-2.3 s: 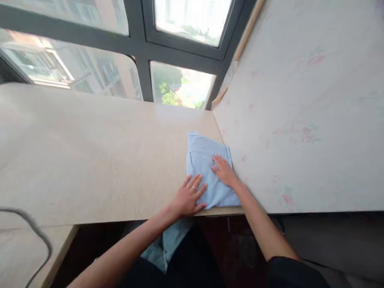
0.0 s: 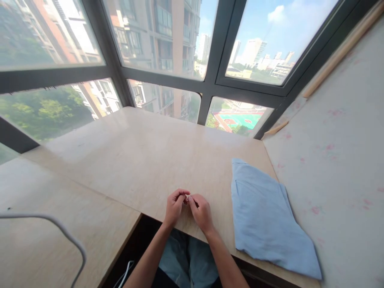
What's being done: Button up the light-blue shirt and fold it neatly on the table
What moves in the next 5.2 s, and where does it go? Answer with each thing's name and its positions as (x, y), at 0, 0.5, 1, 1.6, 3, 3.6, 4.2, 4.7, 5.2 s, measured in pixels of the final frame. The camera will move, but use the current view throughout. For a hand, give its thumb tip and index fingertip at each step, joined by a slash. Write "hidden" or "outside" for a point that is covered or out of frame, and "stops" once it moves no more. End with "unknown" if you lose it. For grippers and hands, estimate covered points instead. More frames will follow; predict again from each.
light-blue button-up shirt: (268, 218) (268, 218) (268, 218) (268, 218) (268, 218) (268, 218) (255, 208) (254, 209) (224, 218)
left hand: (185, 194)/(189, 195) (185, 194)/(188, 195) (184, 193)/(188, 194) (184, 194)/(188, 194) (185, 193)/(189, 193) (185, 195)/(188, 194) (184, 196)/(187, 194) (186, 199)/(189, 197) (176, 199)/(171, 194)
right hand: (190, 197)/(186, 203) (190, 197)/(185, 203) (190, 197)/(185, 203) (190, 197)/(185, 203) (190, 197)/(186, 202) (249, 217)/(243, 217) (273, 211)/(270, 206) (214, 186)/(211, 182) (151, 244)/(144, 239)

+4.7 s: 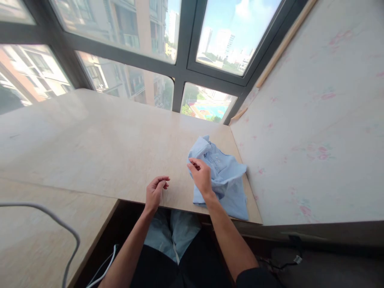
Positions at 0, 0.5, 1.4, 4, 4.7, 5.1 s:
light-blue button-up shirt: (220, 176) (191, 187) (166, 186) (163, 170) (157, 172) (155, 171)
left hand: (164, 179)/(167, 178) (154, 181)/(149, 178) (152, 176)/(142, 157) (125, 189)/(138, 182) (144, 200)/(140, 190) (138, 199)/(139, 194)
right hand: (188, 164)/(186, 161) (131, 218)/(123, 216) (185, 188)/(188, 174) (198, 192)/(193, 184) (190, 203)/(184, 185) (165, 206)/(151, 195)

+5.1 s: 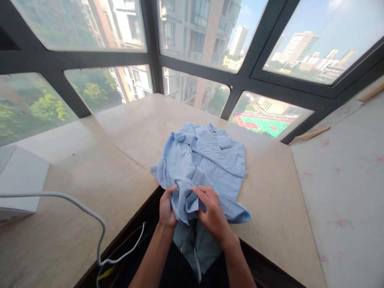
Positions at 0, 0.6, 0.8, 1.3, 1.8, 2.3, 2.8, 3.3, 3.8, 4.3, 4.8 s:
left hand: (179, 187)/(181, 183) (191, 202)/(187, 194) (183, 200)/(170, 191) (202, 199)/(190, 179) (201, 190)/(206, 185) (202, 192)/(207, 189) (199, 194)/(203, 192) (203, 195)/(202, 192) (203, 195)/(204, 192) (202, 195)/(203, 192) (200, 193)/(203, 193)
right hand: (199, 204)/(191, 188) (223, 201)/(222, 200) (229, 201)/(230, 198) (222, 202)/(221, 196) (243, 201)/(251, 193) (209, 199)/(204, 189) (203, 194)/(198, 190) (204, 194)/(200, 191) stops

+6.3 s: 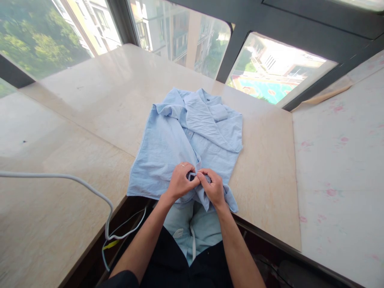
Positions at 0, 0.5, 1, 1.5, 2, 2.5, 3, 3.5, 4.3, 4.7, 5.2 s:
left hand: (198, 176)/(195, 175) (196, 176)/(195, 176) (198, 174)/(196, 174) (197, 175)/(196, 176) (197, 172)/(196, 177) (198, 173)/(196, 169) (196, 172)/(196, 174) (196, 169)/(195, 173) (195, 166)/(189, 162) (194, 164)/(190, 159) (195, 167)/(190, 157)
right hand: (199, 174)/(197, 174) (200, 173)/(198, 174) (201, 175)/(199, 166) (201, 176)/(197, 171) (201, 175)/(199, 169) (202, 175)/(199, 168) (202, 176)/(200, 169) (199, 177)/(196, 173) (196, 173)/(192, 168) (196, 171)/(192, 166) (195, 170)/(193, 163)

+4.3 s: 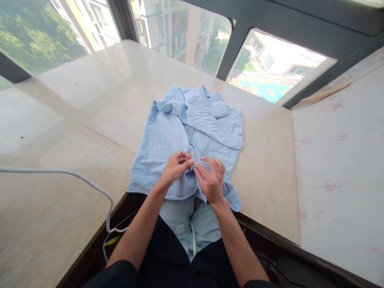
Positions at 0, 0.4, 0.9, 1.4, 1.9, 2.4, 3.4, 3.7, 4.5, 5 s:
left hand: (196, 162)/(189, 159) (195, 160)/(191, 156) (196, 164)/(190, 153) (193, 162)/(185, 151) (192, 162)/(187, 154) (191, 163)/(193, 158) (191, 165)/(191, 167) stops

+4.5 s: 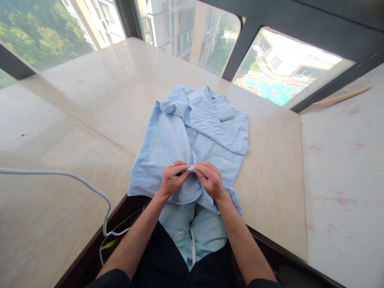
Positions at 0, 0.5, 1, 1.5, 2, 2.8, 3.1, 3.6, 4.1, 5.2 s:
light-blue button-up shirt: (191, 145) (192, 145) (192, 146) (192, 146) (192, 151) stops
left hand: (193, 170)/(193, 169) (193, 170)/(193, 170) (190, 169)/(191, 168) (186, 170)/(193, 166) (180, 172)/(183, 174) (189, 163)/(193, 161) (193, 165)/(197, 154) (192, 162)/(197, 162) stops
right hand: (197, 172)/(191, 168) (197, 171)/(192, 169) (195, 175)/(191, 173) (193, 173)/(192, 162) (221, 170)/(221, 170) (197, 160)/(193, 162) (200, 162)/(195, 163) (201, 162)/(198, 164) (197, 161)/(191, 158) (198, 162)/(195, 163)

